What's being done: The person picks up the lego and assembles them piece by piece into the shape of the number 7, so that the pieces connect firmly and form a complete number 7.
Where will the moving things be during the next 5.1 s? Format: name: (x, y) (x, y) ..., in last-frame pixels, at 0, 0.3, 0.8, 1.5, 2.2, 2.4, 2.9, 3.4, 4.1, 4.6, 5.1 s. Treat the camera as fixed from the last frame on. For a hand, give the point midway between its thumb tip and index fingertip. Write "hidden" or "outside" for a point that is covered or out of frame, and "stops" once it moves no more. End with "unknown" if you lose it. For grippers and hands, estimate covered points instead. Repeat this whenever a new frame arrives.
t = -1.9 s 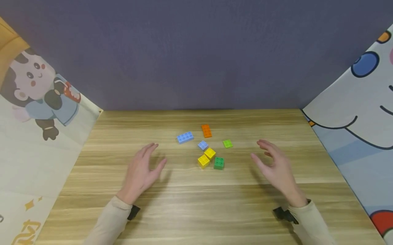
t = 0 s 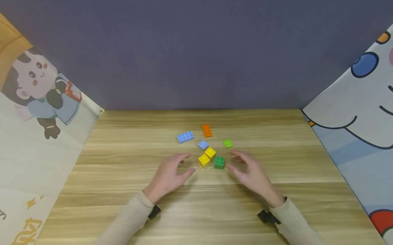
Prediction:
dark green square lego brick: (219, 163) (219, 163) (219, 163) (219, 163) (219, 162) (219, 162) (221, 162) (221, 160) (219, 158) (214, 158) (211, 159)
left hand: (194, 164) (198, 164) (203, 164) (205, 162) (206, 162) (206, 162) (205, 164) stops
right hand: (231, 161) (227, 162) (226, 161) (223, 163) (223, 163) (223, 163) (224, 163) (225, 160) (222, 159) (218, 158) (215, 159)

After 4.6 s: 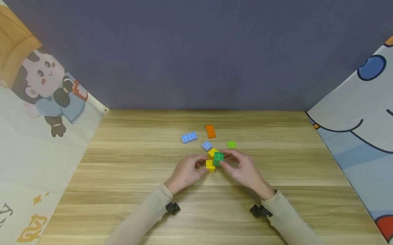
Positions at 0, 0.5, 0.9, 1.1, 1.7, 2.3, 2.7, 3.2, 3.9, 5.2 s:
right hand: (222, 159) (218, 160) (216, 161) (216, 162) (215, 161) (214, 163) (214, 162) (214, 162) (214, 162) (222, 154)

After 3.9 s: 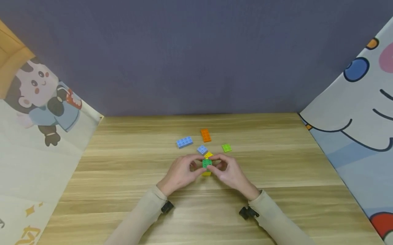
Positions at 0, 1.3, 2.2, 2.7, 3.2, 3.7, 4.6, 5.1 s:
right hand: (209, 166) (217, 157) (214, 157) (213, 158) (214, 157) (214, 157) (216, 155) (216, 154)

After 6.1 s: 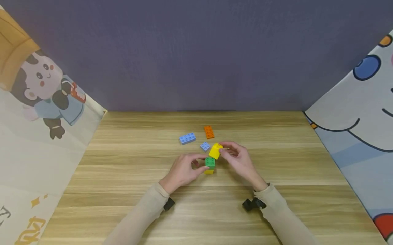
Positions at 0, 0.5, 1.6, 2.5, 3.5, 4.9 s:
yellow square lego brick: (216, 151) (214, 153) (213, 156) (211, 159) stops
right hand: (221, 148) (220, 150) (218, 155) (214, 158) stops

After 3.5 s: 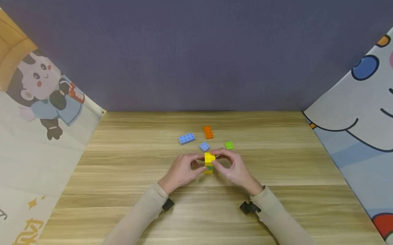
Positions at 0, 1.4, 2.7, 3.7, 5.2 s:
left hand: (209, 164) (210, 160) (211, 160) (212, 156) (213, 156)
right hand: (213, 160) (214, 160) (219, 150) (222, 136) (217, 132)

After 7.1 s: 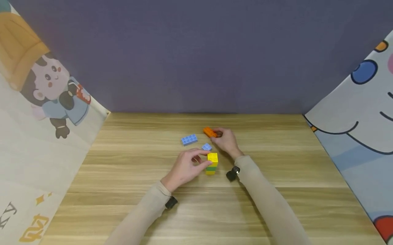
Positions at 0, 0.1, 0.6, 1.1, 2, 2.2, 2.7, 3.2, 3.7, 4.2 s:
orange rectangular lego piece: (210, 133) (210, 132) (208, 132) (207, 133) (207, 138) (207, 140) (209, 142) (212, 148) (211, 153) (208, 154)
right hand: (213, 134) (213, 134) (212, 134) (212, 136) (212, 142) (212, 143) (216, 146) (220, 152) (219, 159) (215, 159)

